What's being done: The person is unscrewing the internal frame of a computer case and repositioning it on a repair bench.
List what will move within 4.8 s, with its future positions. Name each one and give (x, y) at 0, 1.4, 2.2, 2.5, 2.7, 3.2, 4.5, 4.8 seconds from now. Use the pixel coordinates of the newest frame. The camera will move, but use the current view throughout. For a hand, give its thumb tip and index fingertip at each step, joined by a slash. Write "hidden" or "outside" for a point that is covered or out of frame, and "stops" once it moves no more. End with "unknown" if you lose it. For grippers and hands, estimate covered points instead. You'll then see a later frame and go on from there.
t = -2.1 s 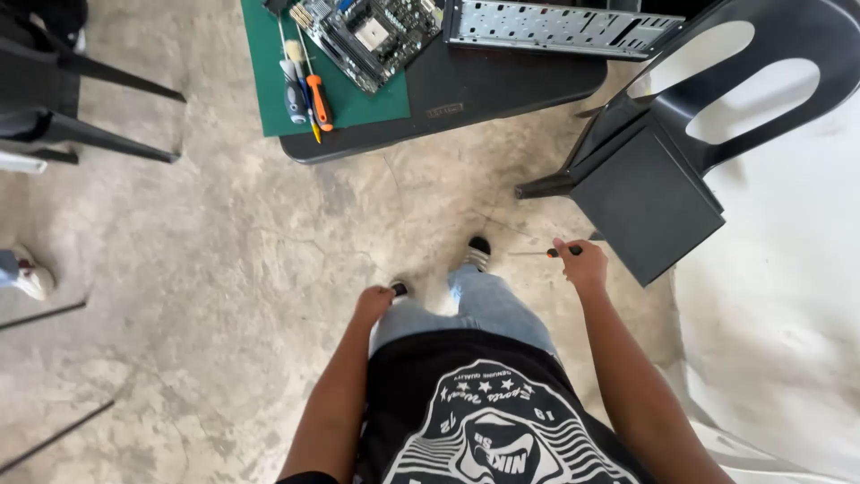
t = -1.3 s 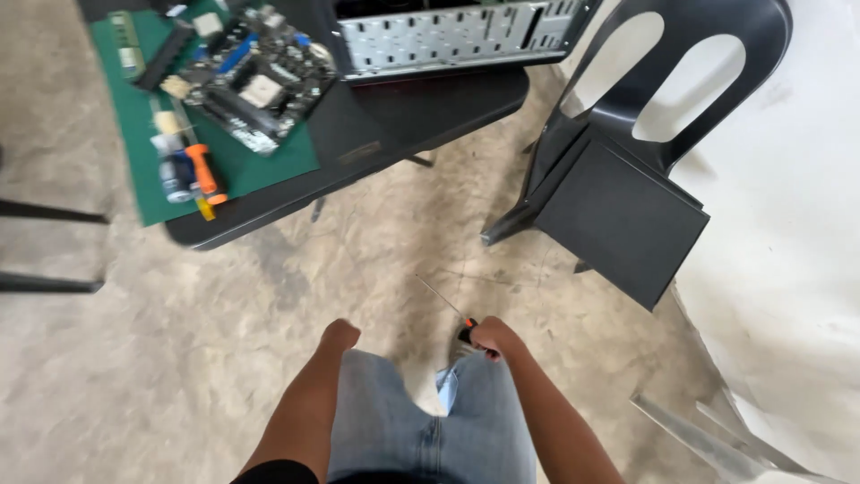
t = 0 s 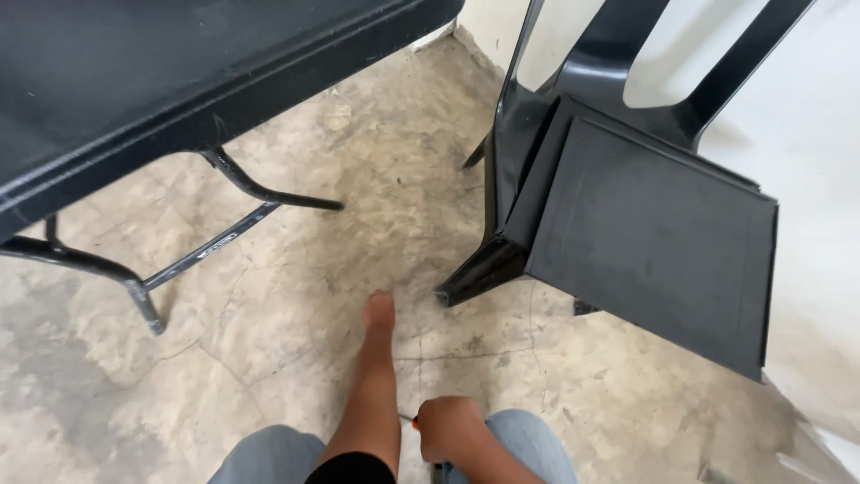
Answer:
black and orange screwdriver: (417, 422) outside outside outside outside (795, 412) hidden hidden
left hand: (382, 301)/(387, 300) outside outside outside outside unknown
right hand: (435, 446)/(434, 435) outside outside outside outside outside unknown

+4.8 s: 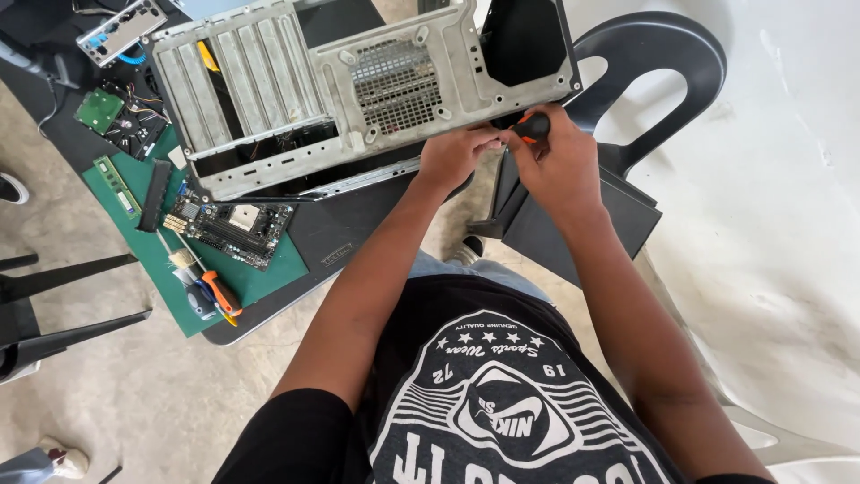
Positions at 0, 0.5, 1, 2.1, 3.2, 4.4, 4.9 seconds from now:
black and orange screwdriver: (529, 128) (527, 129) (517, 133) (519, 130) (516, 127) (521, 112) (519, 99)
left hand: (494, 146)/(503, 138) (485, 147)/(497, 143) (488, 146)/(497, 137) (501, 141)/(492, 139) (492, 134)/(494, 122) (506, 133)/(499, 123) (504, 125)/(497, 120)
right hand: (504, 134)/(530, 120) (501, 132)/(529, 134) (499, 136)/(526, 139) (502, 135)/(532, 106) (509, 134)/(515, 105) (523, 126)/(539, 84) (503, 113)/(520, 100)

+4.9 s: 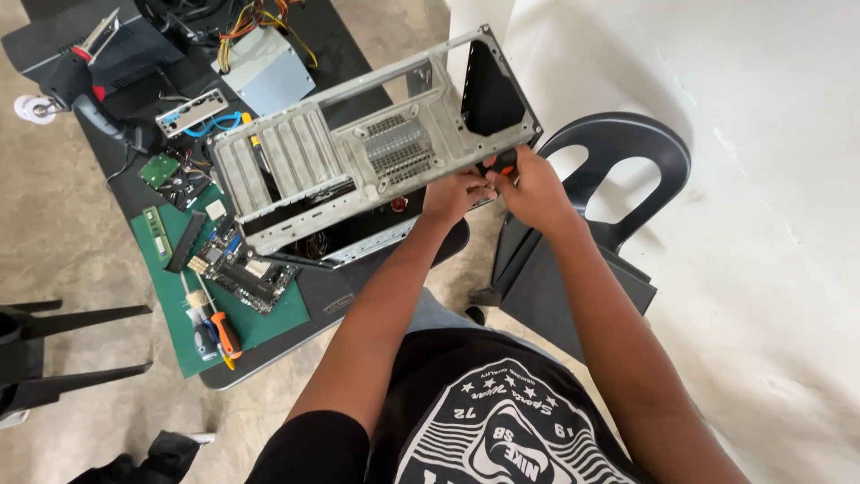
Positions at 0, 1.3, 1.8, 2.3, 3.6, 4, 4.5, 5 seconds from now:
black and orange screwdriver: (503, 164) (501, 175) (495, 187) (496, 192) (525, 199) (525, 202) (518, 201) (513, 201)
left hand: (495, 190)/(489, 186) (489, 206)/(481, 201) (491, 200)/(473, 203) (487, 212)/(476, 201) (495, 208)/(487, 202) (489, 196)/(486, 194) (483, 202)/(498, 195) (489, 206)/(495, 199)
right hand: (489, 174)/(504, 165) (488, 181)/(506, 158) (484, 198)/(508, 168) (473, 213)/(489, 173) (507, 198)/(513, 193) (511, 199)/(517, 196) (505, 198)/(509, 194) (500, 198)/(505, 195)

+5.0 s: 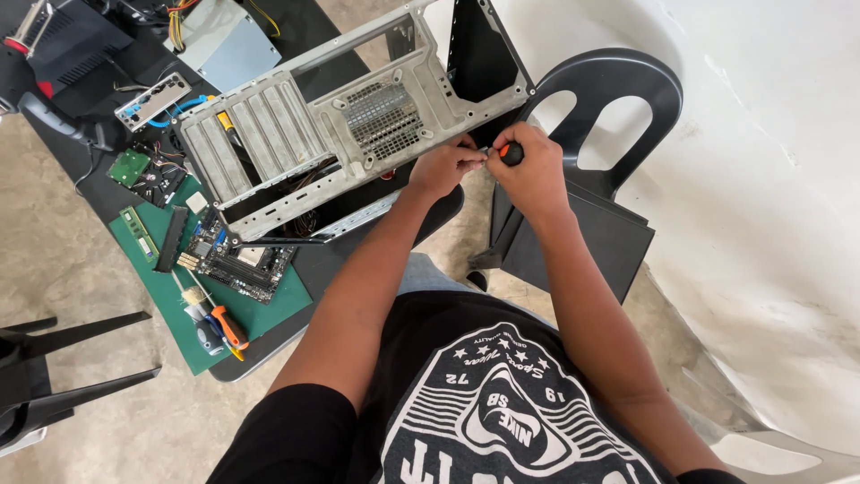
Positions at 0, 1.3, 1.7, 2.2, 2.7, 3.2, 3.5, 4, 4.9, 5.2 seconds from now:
black and orange screwdriver: (507, 153) (492, 162) (489, 150) (493, 143) (501, 146) (505, 154) (500, 153) (505, 148) (511, 161) (497, 156)
left hand: (480, 164)/(486, 157) (477, 168)/(476, 166) (474, 161)/(467, 163) (481, 165)/(480, 149) (483, 172)/(481, 151) (482, 162)/(474, 166) (477, 167)/(485, 160) stops
right hand: (493, 152)/(498, 148) (479, 173)/(475, 159) (472, 163)/(485, 136) (491, 155)/(492, 123) (489, 156)/(499, 129) (480, 155)/(507, 136) (486, 159)/(499, 128) (496, 158)/(507, 124) (483, 159)/(508, 147) (491, 171)/(494, 141)

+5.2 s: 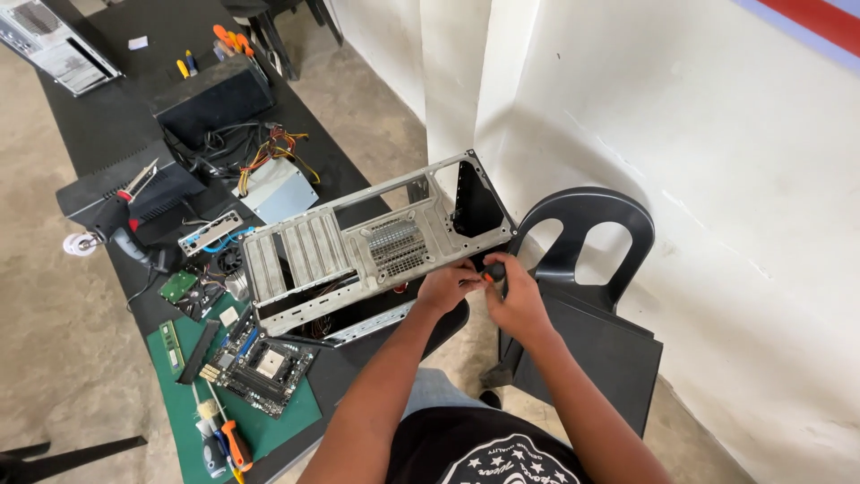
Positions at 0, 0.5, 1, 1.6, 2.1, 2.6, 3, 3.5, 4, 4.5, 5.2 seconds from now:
right hand: (487, 285)/(488, 261) (487, 277)/(504, 255) (486, 278)/(508, 254) (488, 280)/(499, 257) (475, 284)/(489, 267) (487, 278)/(501, 266) (484, 277)/(498, 265) (482, 274)/(499, 263) (481, 278)/(490, 263) (466, 279)/(484, 263) (466, 276)/(487, 256)

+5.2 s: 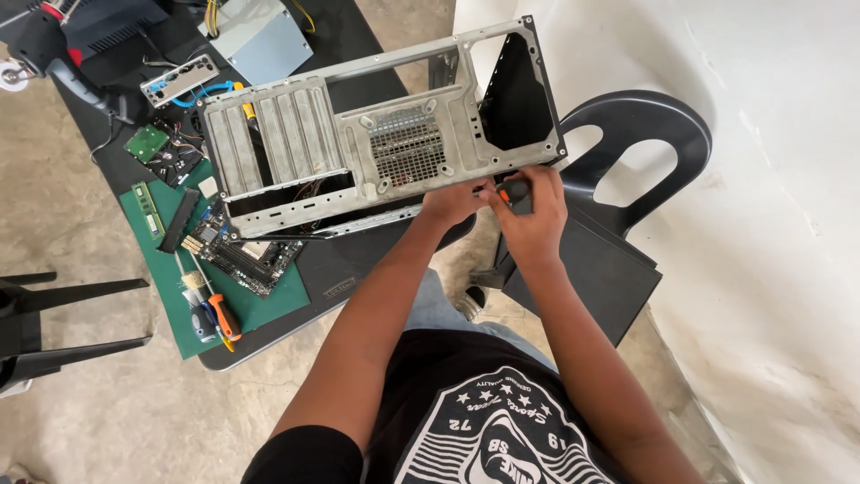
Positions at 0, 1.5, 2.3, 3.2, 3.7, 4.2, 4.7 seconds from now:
black and orange screwdriver: (511, 191) (505, 181) (509, 196) (518, 191) (523, 195) (513, 207) (501, 217)
left hand: (500, 203)/(488, 194) (500, 186)/(484, 192) (493, 194)/(500, 189) (500, 197)/(503, 189) (499, 200)/(508, 188) (497, 211)/(492, 206) (495, 207)/(503, 207)
right hand: (484, 188)/(515, 168) (486, 188)/(516, 169) (488, 190)/(509, 174) (499, 195)/(514, 174) (499, 192)/(525, 183) (487, 199)/(512, 182) (483, 211)/(500, 188)

